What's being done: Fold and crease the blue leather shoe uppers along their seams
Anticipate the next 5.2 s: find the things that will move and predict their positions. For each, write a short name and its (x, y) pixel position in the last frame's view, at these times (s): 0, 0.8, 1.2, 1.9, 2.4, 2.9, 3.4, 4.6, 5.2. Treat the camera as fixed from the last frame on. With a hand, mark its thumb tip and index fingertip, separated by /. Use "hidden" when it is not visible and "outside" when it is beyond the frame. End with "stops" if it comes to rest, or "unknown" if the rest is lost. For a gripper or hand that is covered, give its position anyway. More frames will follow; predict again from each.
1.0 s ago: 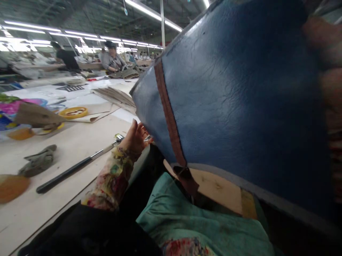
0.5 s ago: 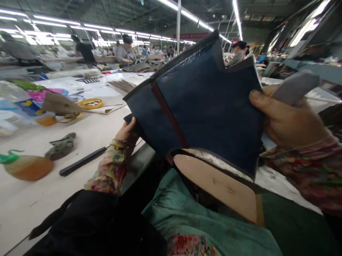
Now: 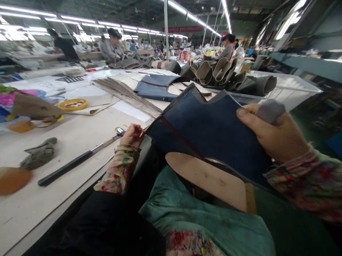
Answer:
blue leather shoe upper: (206, 132) (187, 101) (189, 117) (209, 187) (204, 178) (204, 177) (204, 176) (206, 182) (207, 183)
flat gray creasing tool: (270, 111) (282, 79) (277, 105) (304, 209) (265, 229) (255, 205) (273, 209) (217, 177) (215, 179)
left hand: (134, 123)/(137, 126) (145, 125)/(146, 122) (144, 137)/(145, 131) (168, 151)/(169, 145) (230, 196)/(241, 189) (235, 193)/(238, 187) (260, 210)/(256, 199) (202, 182)/(207, 174) (205, 177)/(206, 177)
right hand: (235, 115)/(235, 123) (234, 79)/(227, 85) (235, 102)/(228, 106) (287, 207)/(275, 197) (257, 223)/(250, 211) (250, 204)/(243, 194) (272, 213)/(269, 197) (220, 186)/(215, 175) (218, 182)/(211, 177)

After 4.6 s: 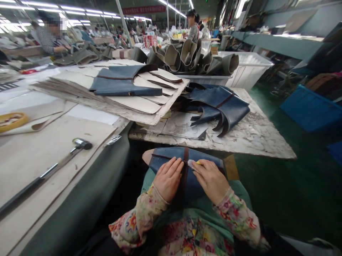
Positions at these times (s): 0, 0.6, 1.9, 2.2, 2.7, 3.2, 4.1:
black-handled hammer: (43, 178) (43, 178) (43, 178) (43, 178) (43, 178) (41, 180) (160, 188)
flat gray creasing tool: (193, 164) (191, 167) (173, 161) (158, 157) (176, 163) (200, 175) (205, 177)
left hand: (179, 173)/(184, 163) (182, 167)/(183, 166) (166, 168)/(170, 160) (152, 165)/(155, 157) (157, 167)/(157, 157) (72, 168)/(63, 162) (160, 192)/(156, 200)
right hand: (196, 172)/(191, 163) (193, 169)/(188, 165) (177, 166)/(172, 161) (161, 161)/(157, 158) (182, 170)/(174, 164) (207, 187)/(201, 175) (213, 187)/(206, 176)

